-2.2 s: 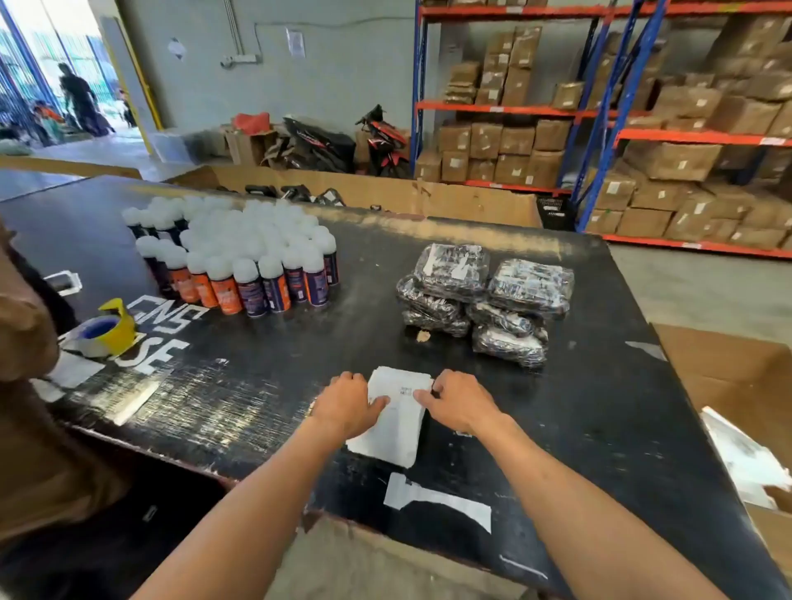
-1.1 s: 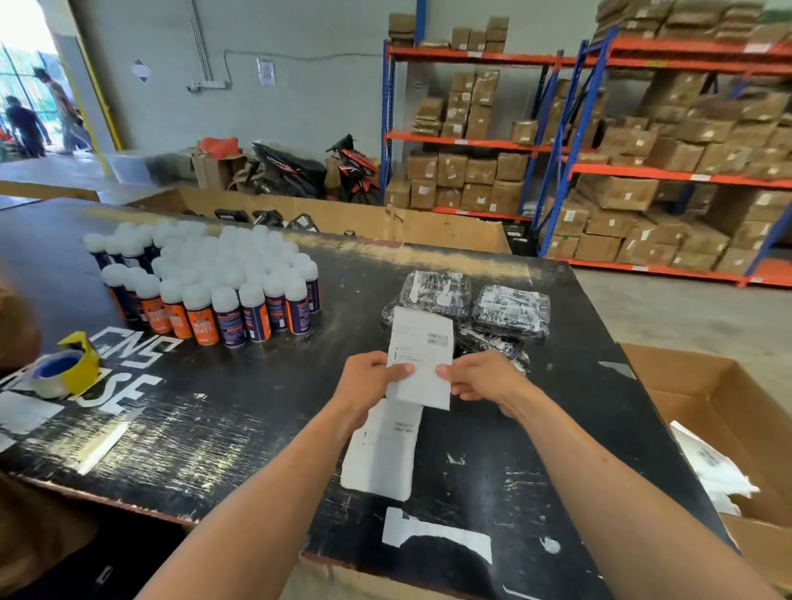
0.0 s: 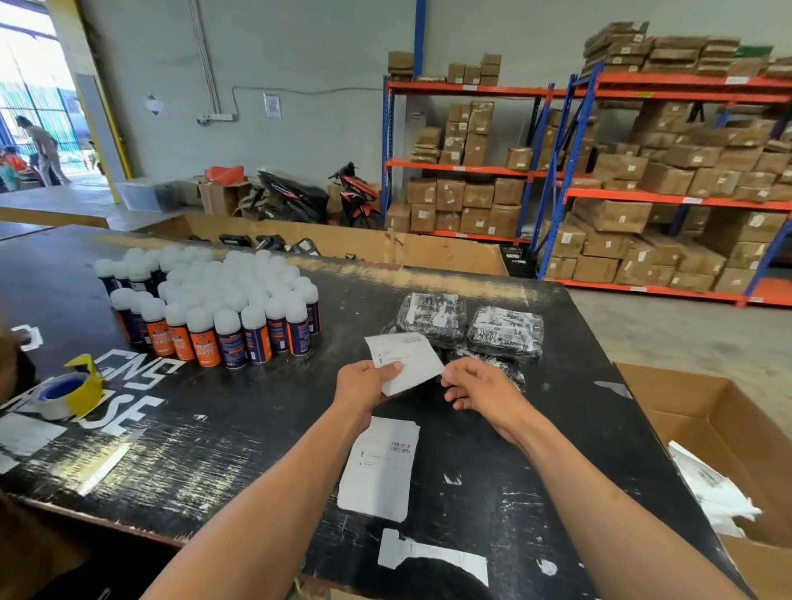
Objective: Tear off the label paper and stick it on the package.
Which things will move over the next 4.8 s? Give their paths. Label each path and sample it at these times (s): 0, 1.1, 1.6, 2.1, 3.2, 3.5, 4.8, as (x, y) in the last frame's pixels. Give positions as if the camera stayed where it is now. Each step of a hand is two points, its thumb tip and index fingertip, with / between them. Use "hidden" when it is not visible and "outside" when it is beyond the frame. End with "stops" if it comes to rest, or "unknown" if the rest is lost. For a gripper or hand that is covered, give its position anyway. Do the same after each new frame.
white shipping label: (405, 360) (451, 389) (442, 332) (405, 330) (427, 323) (451, 315) (432, 290)
white label backing paper: hidden hidden (453, 339) (461, 360) (431, 444) stops
left hand: (401, 370)/(396, 369) (434, 350)/(437, 364) (400, 317)/(414, 334) (364, 299)/(366, 309) (409, 291)/(412, 300) (477, 336)/(471, 335) (412, 296)/(414, 296)
right hand: (446, 375)/(440, 378) (457, 363)/(450, 371) (485, 353)/(478, 364) (510, 364)/(507, 377) (459, 321)/(454, 349) (474, 321)/(471, 325) (449, 307)/(455, 297)

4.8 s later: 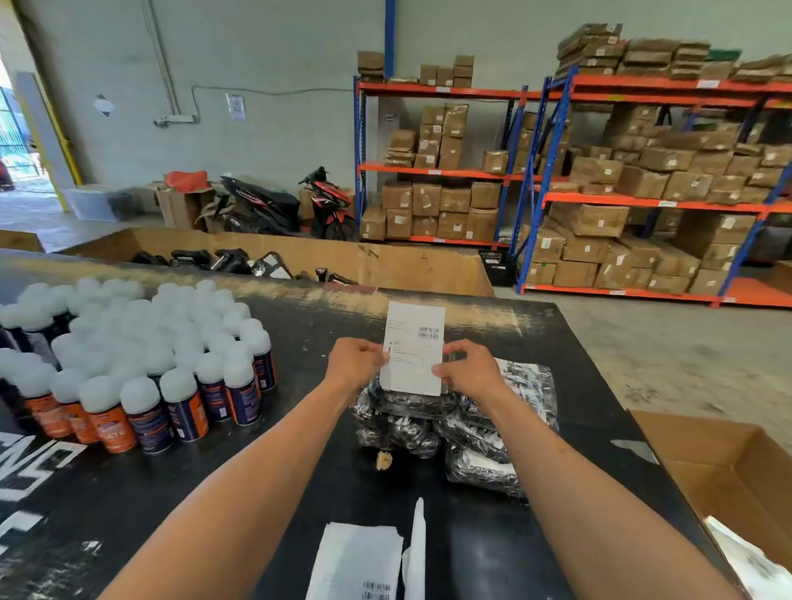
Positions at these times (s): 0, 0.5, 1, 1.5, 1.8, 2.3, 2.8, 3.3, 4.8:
white shipping label: (413, 349) (413, 353) (412, 361) stops
left hand: (387, 358)/(389, 358) (387, 363)/(388, 364) (399, 381)/(385, 361) (400, 385)/(380, 362) (396, 388)/(382, 366) (397, 364)/(377, 353) (401, 340)/(391, 335) (399, 350)/(388, 335) (402, 355)/(376, 347)
right hand: (436, 370)/(442, 356) (433, 376)/(438, 365) (419, 383)/(446, 360) (400, 371)/(395, 359) (396, 359)/(388, 349) (432, 336)/(443, 331) (423, 337)/(449, 343) (417, 346)/(438, 336) (422, 369)/(447, 344)

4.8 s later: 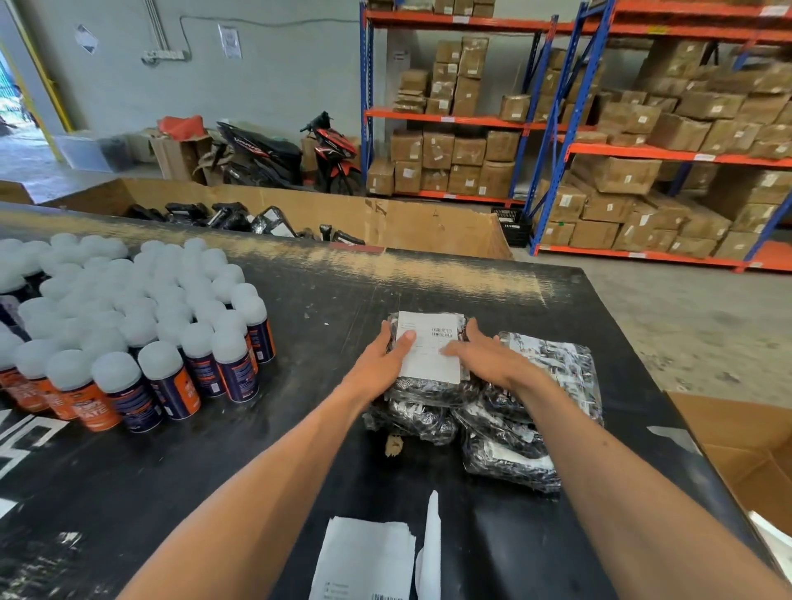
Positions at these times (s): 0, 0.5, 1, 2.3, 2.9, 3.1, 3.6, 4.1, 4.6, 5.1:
white shipping label: (429, 346) (424, 310) (565, 319) (698, 457) (707, 482) stops
black plastic-wrapped package: (429, 356) (425, 319) (560, 330) (692, 469) (712, 502) stops
white shipping label: (364, 565) (364, 565) (364, 565) (364, 565) (364, 565) (364, 565) outside (388, 585) (392, 397) (403, 377)
left hand: (418, 333)/(385, 320) (409, 299)/(380, 281) (531, 310)/(497, 291) (679, 455)/(642, 430) (610, 420)/(609, 421) (473, 438)/(465, 476) outside/(318, 587) outside/(319, 537) (419, 449)/(404, 405) (434, 416)/(410, 382)
right hand: (440, 349)/(469, 318) (457, 304)/(472, 279) (596, 315)/(610, 283) (705, 464)/(702, 437) (669, 408)/(679, 385) (566, 438)/(575, 409) outside (394, 588)/(427, 597) (461, 426)/(460, 444) (481, 443)/(474, 449)

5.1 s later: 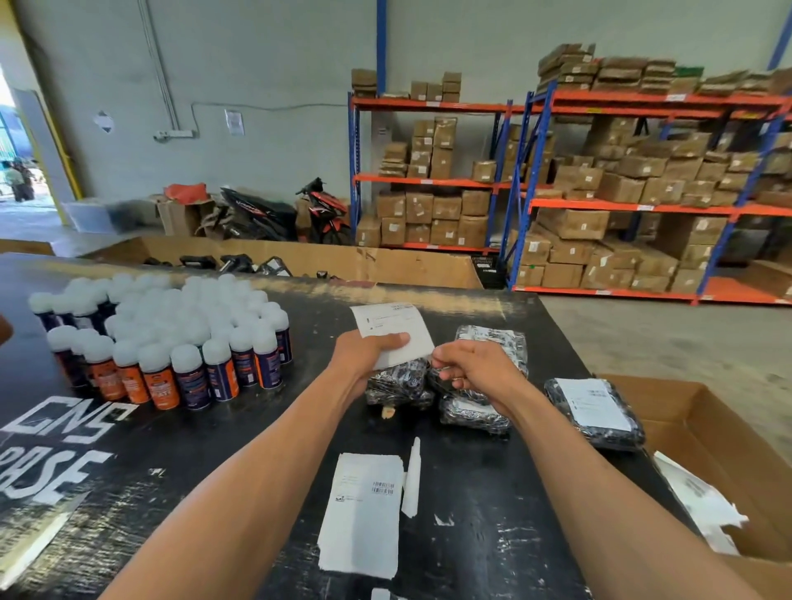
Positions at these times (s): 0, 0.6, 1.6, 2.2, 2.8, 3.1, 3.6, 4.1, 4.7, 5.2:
white shipping label: (392, 334) (446, 379) (421, 337) (362, 311) (405, 329) (448, 329) (494, 316) (495, 321) (489, 332) (488, 336)
white label backing paper: hidden hidden (439, 340) (472, 351) (456, 467) (433, 488) stops
left hand: (409, 340)/(396, 331) (426, 336)/(429, 345) (376, 320)/(382, 331) (302, 312)/(306, 316) (369, 306)/(375, 319) (428, 316)/(424, 323) (472, 307)/(472, 321) (471, 328)/(477, 320) (465, 340)/(467, 332) (466, 340)/(462, 326)
right hand: (436, 353)/(433, 359) (433, 339)/(428, 343) (479, 352)/(478, 364) (519, 362)/(523, 379) (435, 429)/(453, 434) (457, 314)/(452, 343) (521, 310)/(511, 312) (517, 342)/(519, 334) (507, 349)/(510, 341) (495, 349)/(509, 341)

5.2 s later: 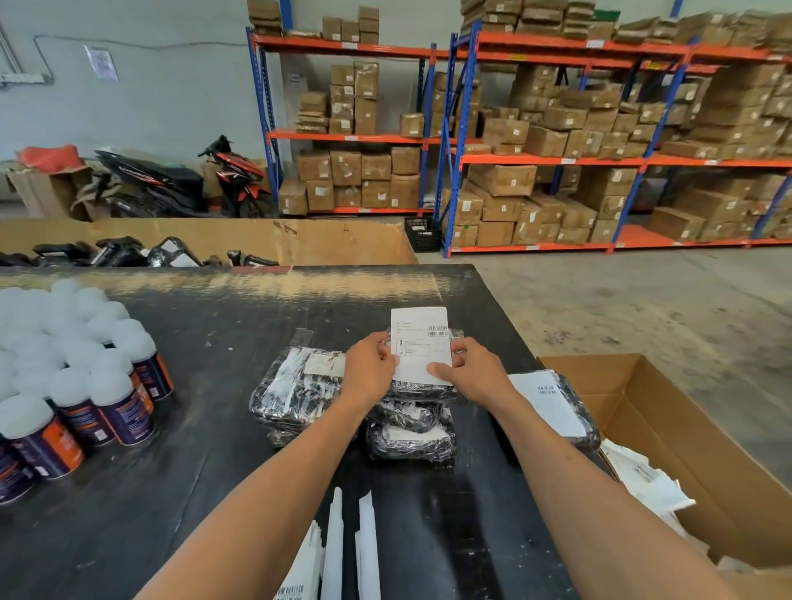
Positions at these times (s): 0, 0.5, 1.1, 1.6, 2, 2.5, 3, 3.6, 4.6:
white shipping label: (421, 345) (416, 356) (421, 360) (419, 356) (420, 357) (421, 356) (422, 357) (421, 358) (527, 359)
black plastic-wrapped package: (423, 369) (423, 369) (423, 369) (423, 369) (423, 369) (424, 363) (422, 363) (421, 364) (533, 369)
left hand: (393, 355)/(388, 335) (405, 369)/(386, 340) (401, 371)/(392, 347) (408, 336)/(401, 318) (411, 351)/(392, 330) (393, 341)/(384, 322) (396, 333)/(390, 325) (382, 321)/(381, 335) (517, 349)/(490, 331)
right hand: (430, 364)/(447, 349) (426, 367)/(420, 344) (449, 333)/(449, 318) (440, 336)/(447, 320) (421, 343)/(458, 326) (458, 342)/(470, 332) (455, 331)/(461, 330) (461, 325)/(463, 329) (541, 357)/(551, 335)

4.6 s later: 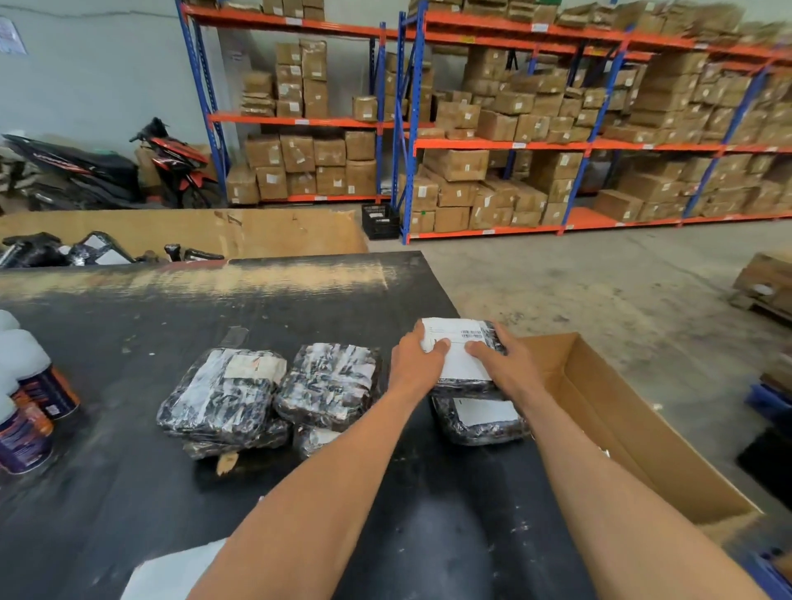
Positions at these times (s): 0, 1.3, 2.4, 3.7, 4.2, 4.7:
white shipping label: (457, 348) (480, 376) stops
black plastic-wrapped package: (462, 358) (483, 382) stops
white shipping label: (173, 579) (173, 579) outside (130, 518) (260, 458) (315, 434)
left hand: (446, 338)/(423, 320) (393, 377)/(376, 355) outside/(184, 570) (172, 414)/(165, 412) (262, 422)/(272, 418) (301, 395)/(303, 399)
right hand: (470, 345)/(481, 321) (441, 365)/(458, 330) outside (258, 463)/(258, 464) (291, 409)/(279, 416) (317, 387)/(305, 392)

